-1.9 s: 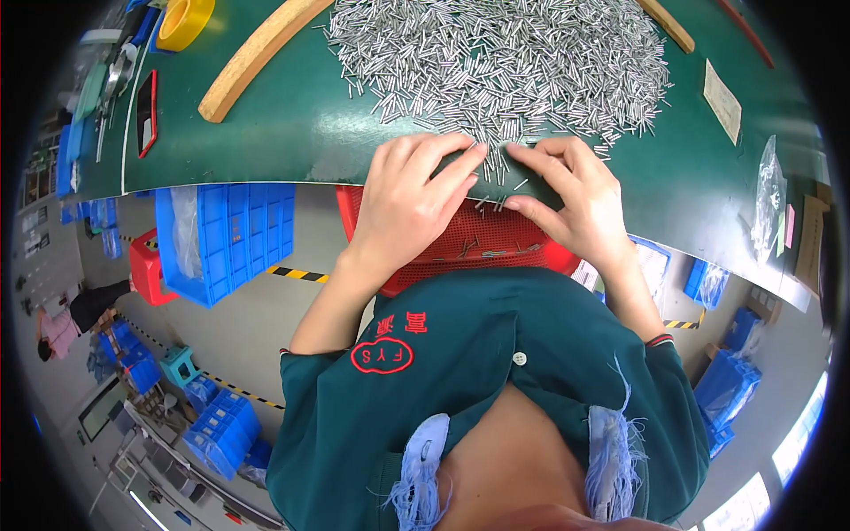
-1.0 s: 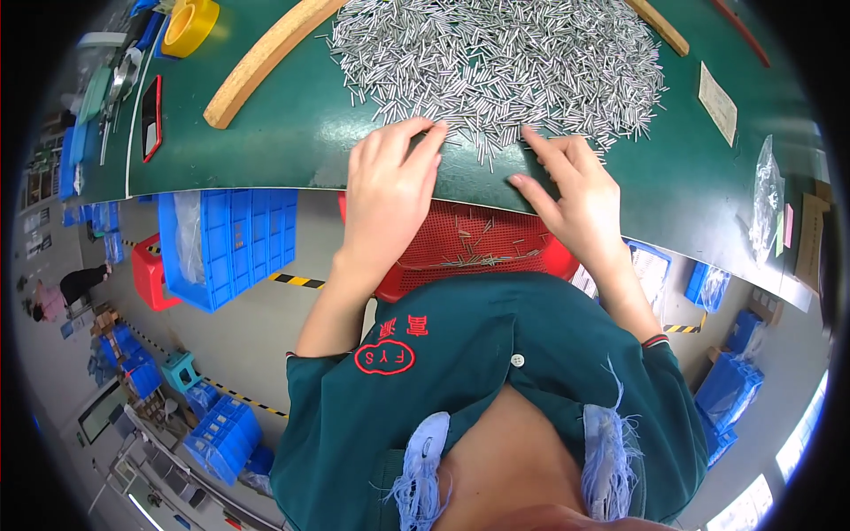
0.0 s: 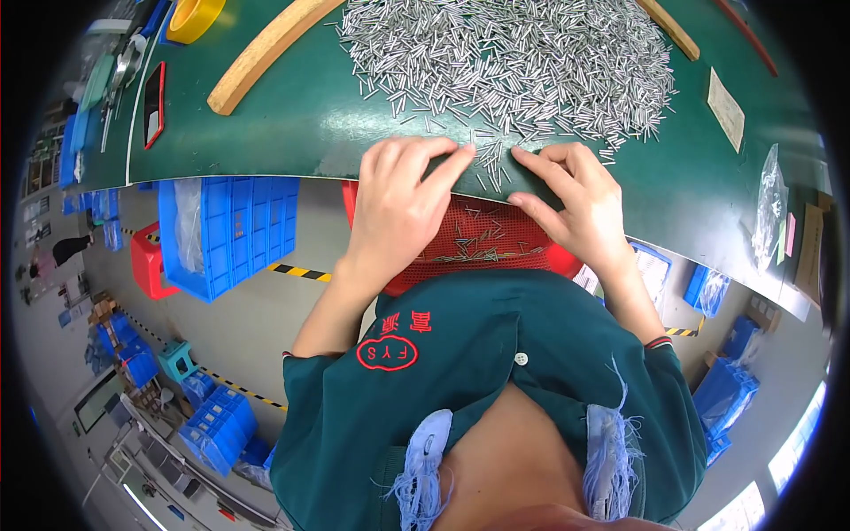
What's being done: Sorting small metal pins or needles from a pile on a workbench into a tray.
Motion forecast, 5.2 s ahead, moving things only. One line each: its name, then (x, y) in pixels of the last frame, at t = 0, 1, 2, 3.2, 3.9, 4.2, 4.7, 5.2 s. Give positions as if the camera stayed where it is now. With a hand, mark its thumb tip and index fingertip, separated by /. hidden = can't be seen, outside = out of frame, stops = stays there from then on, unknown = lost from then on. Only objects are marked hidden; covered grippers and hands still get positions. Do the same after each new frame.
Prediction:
small bunch of metal pins: (491, 162) (473, 232) hidden hidden hidden hidden hidden hidden
small bunch of metal pins: hidden hidden (495, 140) (497, 141) (493, 144) (497, 141) (495, 146) (503, 157)
left hand: (439, 185)/(472, 161) (445, 189)/(470, 174) (422, 167)/(449, 136) (364, 197)/(375, 175) (422, 181)/(447, 160) (409, 199)/(440, 180) (462, 194)/(490, 180) (462, 158)/(489, 130)
right hand: (513, 207)/(516, 172) (522, 226)/(519, 193) (523, 186)/(527, 147) (546, 187)/(549, 156) (529, 191)/(530, 161) (535, 210)/(551, 199) (525, 211)/(523, 164) (521, 189)/(529, 146)

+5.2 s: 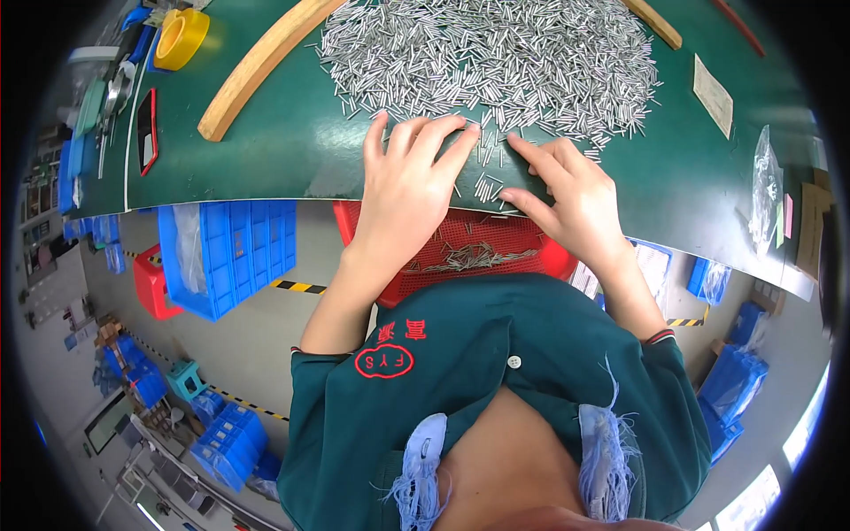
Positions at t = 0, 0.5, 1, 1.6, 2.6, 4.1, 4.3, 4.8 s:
small bunch of metal pins: (489, 166) (486, 190) hidden hidden hidden hidden hidden hidden
small bunch of metal pins: hidden hidden (470, 120) (476, 146) (482, 162) hidden hidden hidden
left hand: (448, 170)/(472, 140) (436, 208)/(470, 182) (401, 158)/(412, 126) (426, 190)/(450, 158) (447, 170)/(476, 139) (422, 181)/(445, 149) (422, 206)/(452, 179) (408, 176)/(428, 145)
right hand: (509, 197)/(514, 154) (511, 209)/(516, 165) (515, 168)/(523, 126) (516, 206)/(512, 166) (500, 189)/(504, 140) (510, 186)/(510, 150) (510, 210)/(506, 182) (505, 187)/(506, 153)

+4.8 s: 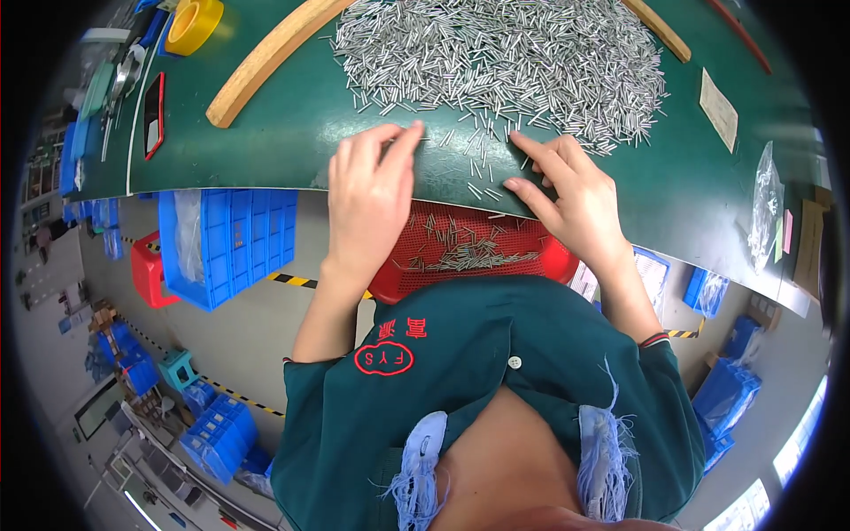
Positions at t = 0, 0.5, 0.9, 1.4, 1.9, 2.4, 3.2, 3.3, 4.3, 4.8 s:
small bunch of metal pins: (478, 150) (487, 151) (491, 173) hidden hidden hidden hidden hidden hidden hidden
small bunch of metal pins: hidden hidden hidden hidden (481, 98) (482, 147) (467, 152) (466, 152) (491, 187) hidden
left hand: (414, 173)/(437, 143) (445, 162)/(474, 132) (452, 166)/(480, 138) (414, 193)/(440, 164) (417, 127)/(435, 94) (438, 178)/(465, 149) (434, 201)/(454, 176) (421, 191)/(438, 164) (447, 193)/(481, 157) (433, 139)/(457, 103)
right hand: (510, 188)/(513, 154) (507, 183)/(512, 139) (504, 185)/(510, 143) (518, 202)/(519, 164) (521, 165)/(535, 121) (506, 190)/(504, 145) (504, 206)/(503, 163) (505, 200)/(506, 158) (501, 209)/(501, 168) (518, 177)/(522, 134)

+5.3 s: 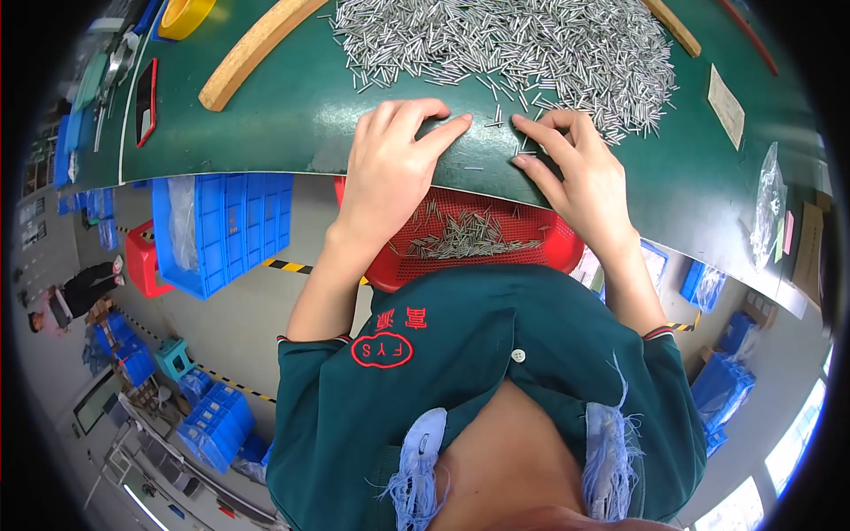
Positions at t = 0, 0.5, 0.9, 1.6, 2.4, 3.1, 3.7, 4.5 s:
left hand: (438, 144)/(465, 121) (469, 115)/(464, 110) (229, 96)/(224, 84) (265, 122)/(266, 100) (343, 135)/(346, 109) (632, 165)/(670, 157) (684, 62)/(704, 49) (371, 189)/(373, 151)
right hand: (520, 162)/(522, 121) (516, 149)/(514, 110) (522, 146)/(513, 114) (517, 150)/(512, 123) (500, 116)/(504, 107) (662, 144)/(646, 151) (750, 188)/(751, 193) (529, 216)/(548, 128)

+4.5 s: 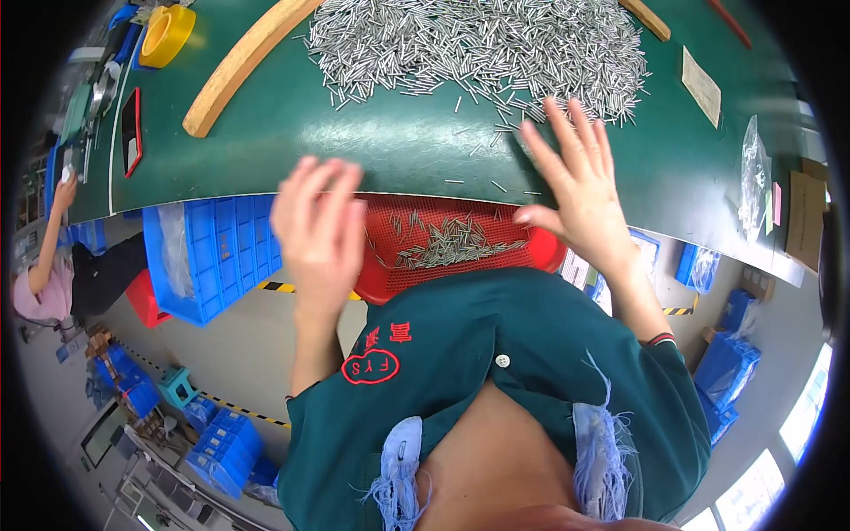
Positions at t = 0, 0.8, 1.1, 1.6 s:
small bunch of metal pins: (505, 122) (495, 156) (479, 179) (489, 177)
left hand: (356, 203)/(354, 166) (438, 174)/(476, 146) (423, 202)/(461, 178) (425, 196)/(464, 167)
right hand: (513, 216)/(524, 127) (506, 258)/(511, 159) (513, 241)/(523, 145) (508, 218)/(518, 115)

